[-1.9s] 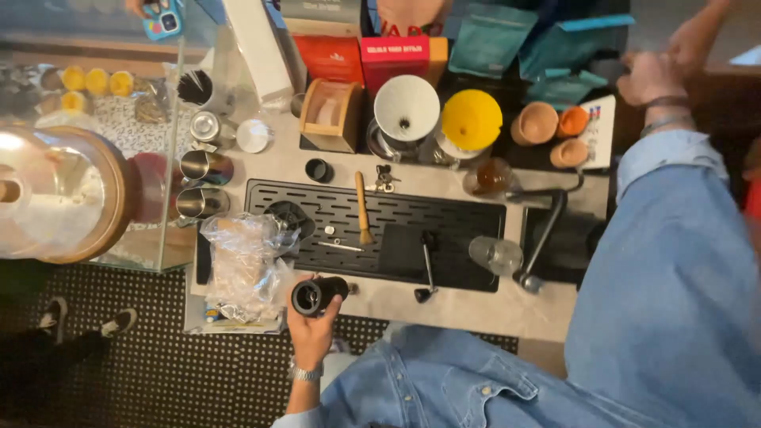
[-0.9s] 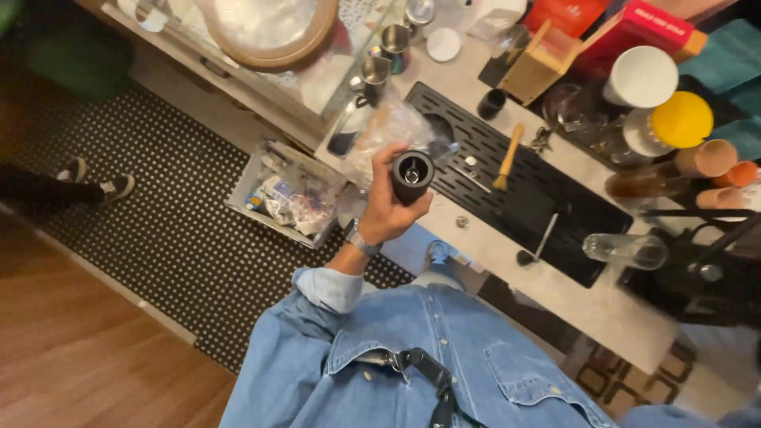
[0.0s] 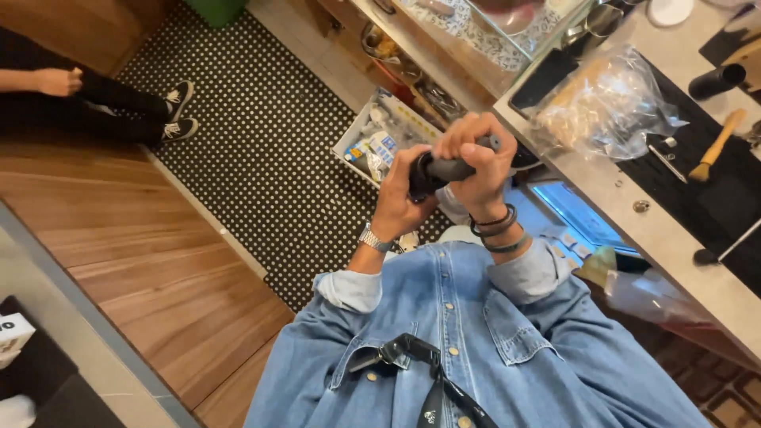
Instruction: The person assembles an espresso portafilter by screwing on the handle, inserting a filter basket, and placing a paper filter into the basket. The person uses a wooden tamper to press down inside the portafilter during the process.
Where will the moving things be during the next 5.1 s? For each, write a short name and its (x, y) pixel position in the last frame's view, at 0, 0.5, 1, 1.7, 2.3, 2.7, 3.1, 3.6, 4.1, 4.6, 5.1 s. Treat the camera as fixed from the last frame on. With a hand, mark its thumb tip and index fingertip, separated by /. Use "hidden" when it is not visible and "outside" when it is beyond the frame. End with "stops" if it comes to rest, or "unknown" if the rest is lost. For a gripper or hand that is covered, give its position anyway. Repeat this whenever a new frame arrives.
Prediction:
black cylindrical coffee grinder body: (421, 176) (447, 176) (449, 172) (448, 166) (447, 149) (446, 156) (448, 159) (458, 160) (457, 163) (452, 162) (444, 183)
gray rubber air blower bulb: (455, 164) (478, 154) (483, 156) (486, 156) (482, 130) (475, 147) (476, 135) (497, 132) (496, 158) (498, 167) (477, 184)
left hand: (436, 192)/(429, 148) (447, 194)/(453, 146) (461, 195)/(467, 146) (456, 188)/(460, 137) (458, 172)/(458, 119) (458, 170)/(457, 120) (457, 176)/(455, 125) (465, 181)/(472, 126) (465, 183)/(472, 127) (455, 183)/(460, 132) (463, 196)/(453, 157)
right hand: (458, 141)/(464, 156) (476, 135)/(469, 154) (494, 135)/(481, 151) (509, 134)/(480, 140) (505, 113)/(476, 125) (502, 110)/(474, 130) (511, 104)/(474, 124) (528, 111)/(495, 122) (521, 145)/(495, 147) (526, 151)/(501, 147) (499, 176)/(487, 172)

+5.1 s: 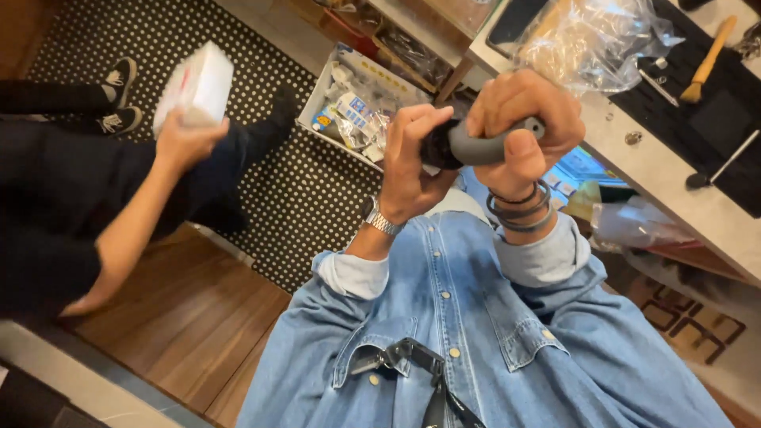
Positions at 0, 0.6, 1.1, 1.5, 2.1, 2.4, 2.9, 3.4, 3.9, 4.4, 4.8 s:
black cylindrical coffee grinder body: (438, 146) (466, 150) (547, 142) (579, 142) (541, 154) (519, 159) (449, 172) (426, 184) (420, 185) (412, 189) (423, 186)
gray rubber air blower bulb: (485, 145) (511, 140) (640, 126) (685, 121) (615, 154) (548, 125) (482, 162) (473, 198) (464, 189) (448, 167) (443, 173)
left hand: (460, 158)/(445, 113) (492, 152)/(486, 115) (554, 147)/(569, 106) (581, 148)/(598, 105) (548, 153)/(559, 124) (527, 172)/(523, 126) (453, 185)/(455, 145) (434, 182)/(430, 153) (431, 189)/(412, 154) (430, 201)/(406, 167) (433, 190)/(412, 159)
right hand: (517, 132)/(492, 128) (531, 131)/(508, 126) (679, 99)/(629, 109) (725, 96)/(671, 112) (651, 118)/(600, 134) (594, 90)/(556, 102) (499, 134)/(482, 142) (474, 181)/(464, 179) (479, 132)/(450, 162) (474, 139)/(411, 105) (435, 136)/(428, 159)

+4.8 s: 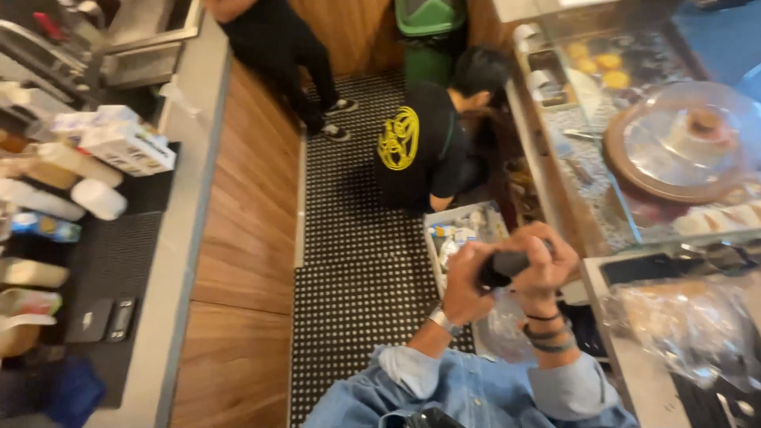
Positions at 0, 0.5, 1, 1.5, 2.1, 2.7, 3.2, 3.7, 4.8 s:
black cylindrical coffee grinder body: (491, 272) (487, 273) (486, 273) (482, 279) (489, 283) (482, 284) (484, 277) (500, 290) (630, 338)
gray rubber air blower bulb: (515, 260) (501, 260) (511, 257) (518, 258) (516, 282) (522, 278) (519, 265) (542, 277) outside
left hand: (493, 284)/(500, 248) (492, 287)/(495, 252) (491, 291)/(497, 257) (487, 294)/(492, 258) (497, 300)/(501, 264) (478, 297)/(492, 259) (474, 290)/(496, 257) (498, 297)/(521, 274) (628, 358)/(653, 328)
right hand: (529, 234)/(512, 248) (510, 237)/(506, 256) (541, 236)/(527, 223) (549, 240)/(521, 224) (534, 245)/(525, 275) (540, 250)/(523, 272) (530, 249)/(516, 269) (555, 270)/(533, 292) outside

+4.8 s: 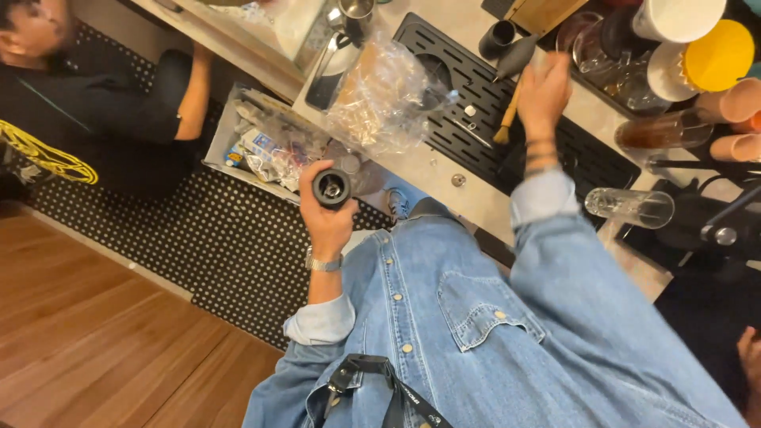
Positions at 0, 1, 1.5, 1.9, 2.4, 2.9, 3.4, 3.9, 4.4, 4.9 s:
black cylindrical coffee grinder body: (331, 188) (235, 265) (190, 295) (150, 292) (164, 304) (187, 300) (202, 285) (198, 291) (196, 289) (188, 285)
gray rubber air blower bulb: (516, 56) (393, 134) hidden hidden hidden hidden hidden hidden hidden hidden
wooden-handled cleaning brush: (510, 112) (283, 235) (222, 274) (250, 241) (190, 284) (214, 272) (260, 287) (220, 293) (234, 284) (215, 282)
left hand: (349, 199)/(333, 165) (254, 259)/(222, 242) (202, 286)/(177, 272) (137, 288)/(124, 275) (147, 300)/(174, 270) (222, 306)/(181, 276) (216, 282)/(185, 270) (186, 289)/(184, 278) (184, 291)/(181, 278) (185, 283)/(167, 274)
right hand: (533, 67)/(546, 62) (251, 249)/(251, 241) (184, 294)/(190, 286) (222, 252)/(222, 242) (162, 346)/(159, 305) (197, 319)/(193, 282) (226, 307)/(220, 288) (182, 315)/(178, 306) (190, 303)/(194, 296) (163, 301)/(176, 295)

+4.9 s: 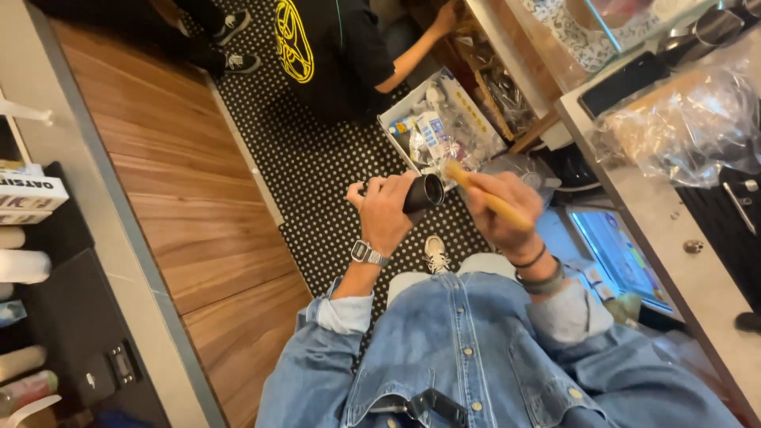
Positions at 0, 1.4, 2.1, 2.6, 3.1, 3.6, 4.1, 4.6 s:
wooden-handled cleaning brush: (487, 196) (484, 178) (487, 181) (495, 193) (476, 202) (506, 186) (472, 196) (514, 214)
left hand: (416, 190)/(413, 173) (396, 177)/(402, 167) (411, 172)/(415, 162) (445, 189)/(431, 167) (453, 192)/(440, 169) (451, 212)/(438, 175) (452, 218)/(438, 183) (462, 195)/(437, 173)
right hand: (461, 185)/(459, 188) (453, 176)/(460, 184) (466, 177)/(458, 184) (469, 193)/(464, 194) (459, 191)/(454, 191) (466, 184)/(460, 173) (448, 195)/(454, 196) (486, 191)/(476, 198)

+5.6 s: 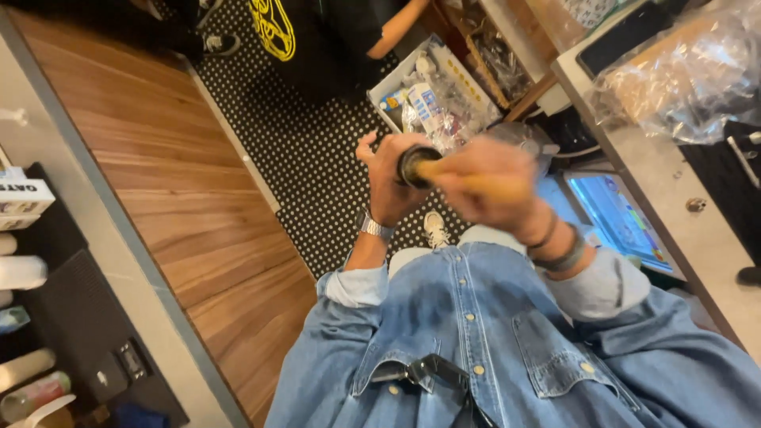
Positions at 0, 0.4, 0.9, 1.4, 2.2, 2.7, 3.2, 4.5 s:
black cylindrical coffee grinder body: (416, 166) (421, 157) (427, 156) (428, 162) (434, 171) (440, 179) (464, 189) (457, 175)
wooden-handled cleaning brush: (466, 181) (451, 182) (467, 180) (489, 193) (474, 189) (537, 192) (582, 206) (547, 182)
left hand: (447, 167)/(423, 142) (450, 161)/(425, 136) (448, 163)/(425, 135) (448, 172)/(429, 139) (440, 168)/(429, 146) (442, 172)/(447, 159) (471, 170)/(474, 164) (487, 184)/(463, 156)
right hand: (446, 167)/(444, 162) (432, 168)/(442, 176) (453, 173)/(457, 167) (458, 178)/(462, 171) (455, 180)/(468, 192) (504, 186)/(509, 189) (525, 194)/(518, 202) (532, 173)/(513, 179)

